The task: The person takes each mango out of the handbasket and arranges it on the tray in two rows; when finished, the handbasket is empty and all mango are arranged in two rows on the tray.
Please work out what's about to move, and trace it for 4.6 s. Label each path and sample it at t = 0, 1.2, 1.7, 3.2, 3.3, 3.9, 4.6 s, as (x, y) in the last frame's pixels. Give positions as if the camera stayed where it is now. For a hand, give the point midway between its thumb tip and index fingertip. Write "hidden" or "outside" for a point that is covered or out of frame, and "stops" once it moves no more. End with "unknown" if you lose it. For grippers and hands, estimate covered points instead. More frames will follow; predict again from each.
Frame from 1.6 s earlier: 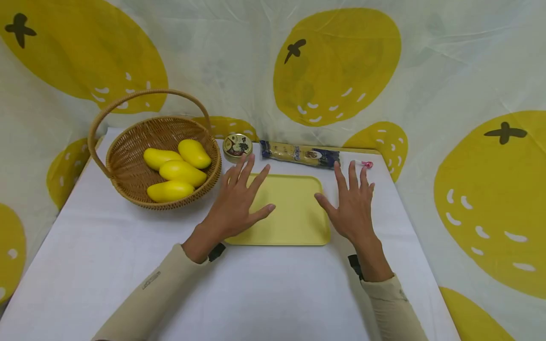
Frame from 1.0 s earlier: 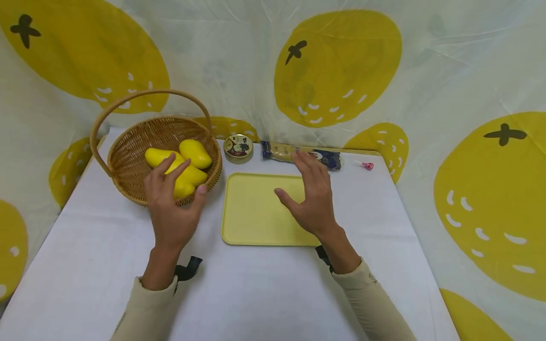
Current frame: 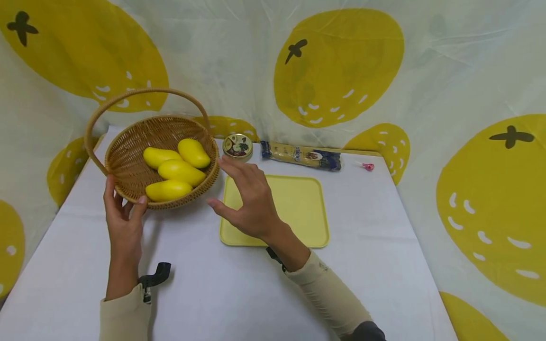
yellow mango: (169, 191) (169, 191) (169, 195) (179, 176) (183, 173) (221, 164) (252, 174)
right hand: (217, 183) (173, 192) (172, 193) (187, 173) (191, 171) (233, 162) (265, 169)

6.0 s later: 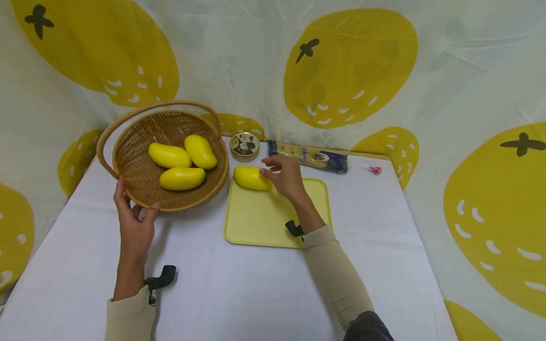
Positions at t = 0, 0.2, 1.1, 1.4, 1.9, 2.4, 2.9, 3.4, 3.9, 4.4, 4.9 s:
yellow mango: (183, 178) (183, 178) (183, 178) (182, 178) (178, 178) (177, 180) (178, 187) (168, 184) (172, 176) (184, 175) (213, 174)
right hand: (265, 166) (259, 161) (194, 170) (180, 173) (176, 177) (179, 180) (181, 188) (170, 184) (174, 176) (185, 174) (218, 173)

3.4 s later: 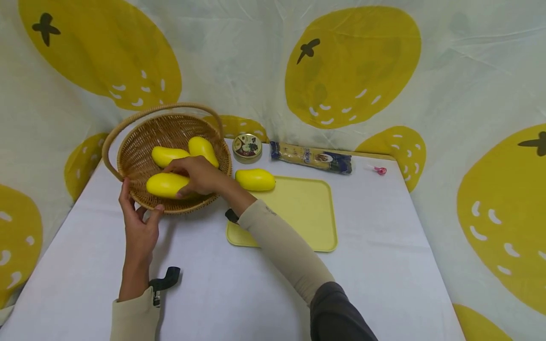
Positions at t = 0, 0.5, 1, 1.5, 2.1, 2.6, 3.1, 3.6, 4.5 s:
yellow mango: (169, 186) (171, 178) (182, 176) (210, 175) (243, 172) (263, 175) (283, 177) (299, 182) (301, 186)
right hand: (173, 185) (176, 178) (186, 176) (219, 174) (252, 172) (272, 174) (292, 176) (307, 181) (309, 186)

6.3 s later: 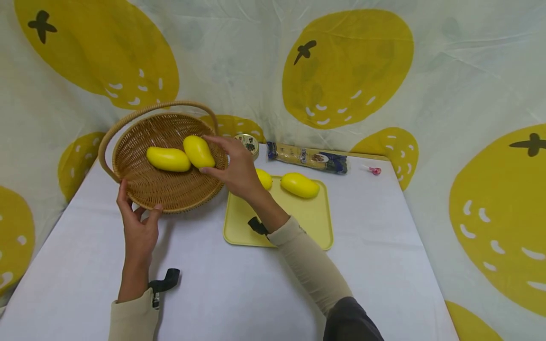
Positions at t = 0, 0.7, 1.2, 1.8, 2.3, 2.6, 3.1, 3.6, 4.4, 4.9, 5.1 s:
yellow mango: (199, 152) (195, 150) (192, 149) (190, 151) (190, 161) (187, 159) (189, 161) (190, 162) (215, 169) (236, 181) (242, 187)
right hand: (206, 153) (188, 148) (188, 147) (193, 151) (192, 159) (187, 158) (188, 159) (189, 161) (218, 171) (240, 183) (245, 188)

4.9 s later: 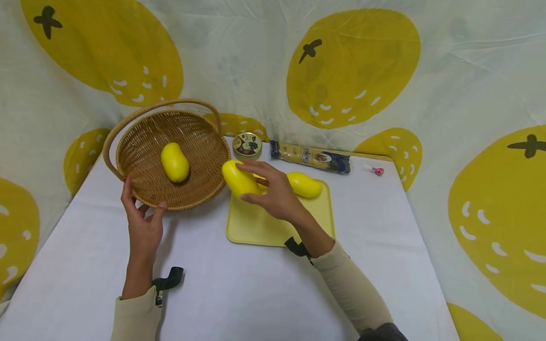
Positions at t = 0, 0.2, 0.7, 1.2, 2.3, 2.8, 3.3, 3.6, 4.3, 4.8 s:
yellow mango: (241, 181) (247, 187) (254, 202) (252, 208) stops
right hand: (243, 182) (249, 187) (254, 204) (251, 209) (241, 193) (214, 173) (183, 164) (172, 161) (168, 155) (170, 161)

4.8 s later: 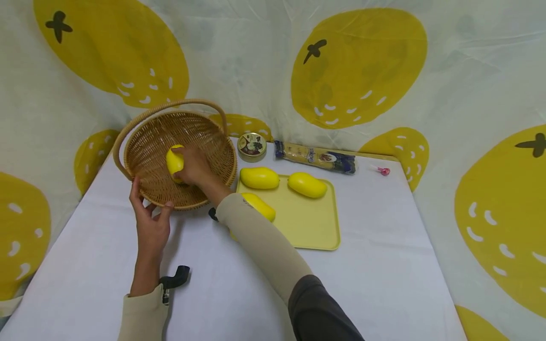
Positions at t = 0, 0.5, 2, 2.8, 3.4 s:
yellow mango: (176, 162) (175, 171) (182, 173) (232, 183) (278, 192)
right hand: (176, 162) (173, 168) (182, 176) (237, 186) (286, 196)

